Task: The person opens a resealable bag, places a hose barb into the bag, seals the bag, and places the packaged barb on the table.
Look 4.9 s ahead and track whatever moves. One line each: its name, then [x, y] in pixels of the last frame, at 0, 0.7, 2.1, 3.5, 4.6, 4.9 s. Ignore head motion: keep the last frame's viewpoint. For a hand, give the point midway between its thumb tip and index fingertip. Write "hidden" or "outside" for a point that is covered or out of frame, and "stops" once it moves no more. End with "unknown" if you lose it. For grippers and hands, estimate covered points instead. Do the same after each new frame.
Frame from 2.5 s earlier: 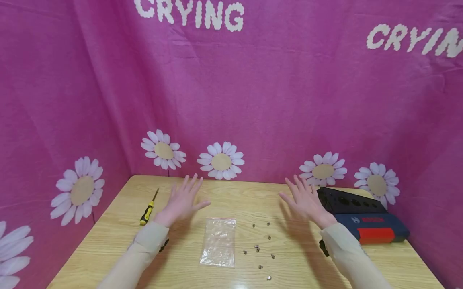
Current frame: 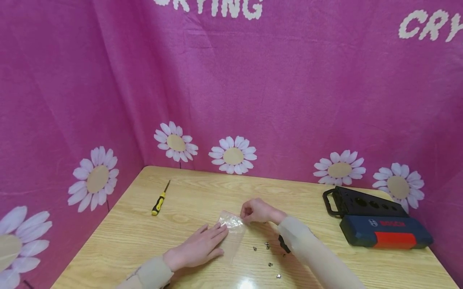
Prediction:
clear resealable plastic bag: [230, 233] [228, 231] [235, 232] [240, 233] stops
left hand: [230, 237] [228, 235] [232, 230] [243, 221] stops
right hand: [246, 216] [244, 219] [248, 225] stops

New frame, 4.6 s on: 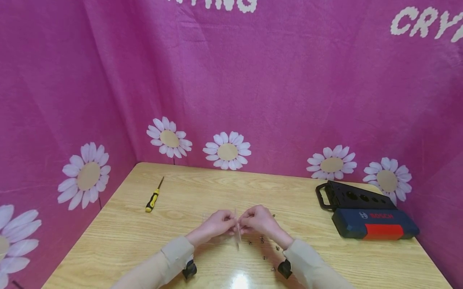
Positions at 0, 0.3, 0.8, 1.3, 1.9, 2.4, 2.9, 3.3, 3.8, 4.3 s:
left hand: [240, 220] [239, 219] [238, 219] [231, 215] [225, 214] [232, 216] [238, 214] [240, 216] [241, 216] [240, 221]
right hand: [242, 218] [242, 218] [242, 218] [247, 216] [252, 216] [249, 216] stops

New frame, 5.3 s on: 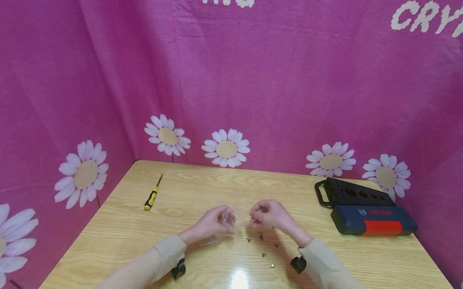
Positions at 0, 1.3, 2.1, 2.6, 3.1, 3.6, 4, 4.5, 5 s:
small metal hose barb: hidden [273, 227] [273, 226] [274, 225] [263, 213] [240, 210] [232, 214] hidden hidden
right hand: [253, 212] [275, 223] [276, 222] [277, 220] [265, 211] [246, 207] [238, 209] [262, 199] [275, 209]

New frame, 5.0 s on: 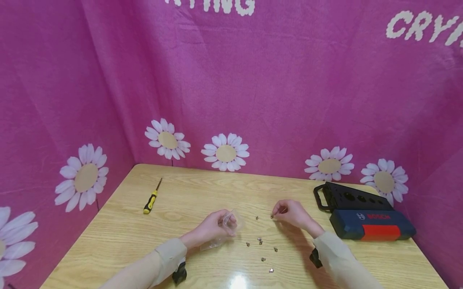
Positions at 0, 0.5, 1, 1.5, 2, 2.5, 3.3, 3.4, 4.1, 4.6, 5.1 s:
small metal hose barb: [272, 217] [272, 216] [271, 215] [263, 212] [243, 212] [233, 214] hidden hidden hidden hidden hidden
right hand: [275, 212] [273, 214] [273, 212] [266, 209] [248, 209] [238, 210] [260, 211] [261, 211] [259, 214] [259, 214] [259, 209]

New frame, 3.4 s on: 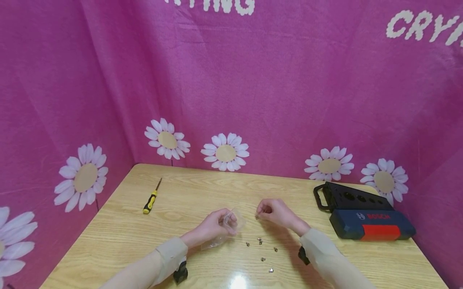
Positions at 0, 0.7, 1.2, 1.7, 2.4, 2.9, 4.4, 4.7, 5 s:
small metal hose barb: [257, 218] [257, 217] [256, 216] [255, 211] [235, 218] hidden hidden hidden hidden
small metal hose barb: [276, 249] [276, 249] [276, 249] [276, 249] [276, 249] [276, 249] [275, 249] [273, 246] [265, 236]
right hand: [260, 211] [259, 214] [259, 214] [259, 209] [240, 213] [247, 214] [276, 244] [275, 241] [269, 232]

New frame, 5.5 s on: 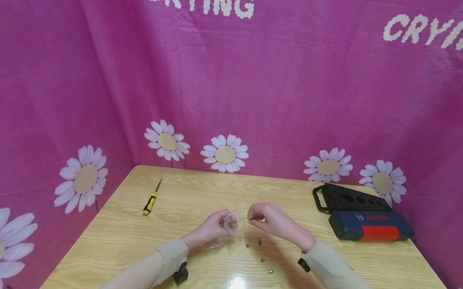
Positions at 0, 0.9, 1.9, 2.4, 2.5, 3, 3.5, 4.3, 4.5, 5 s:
small metal hose barb: [259, 240] [259, 240] [259, 239] [259, 238] [258, 236] [251, 219] [235, 218] hidden hidden hidden
right hand: [252, 218] [247, 213] [261, 235] [261, 234] [262, 232] [255, 216] [240, 215] [262, 230] [262, 238] [262, 240]

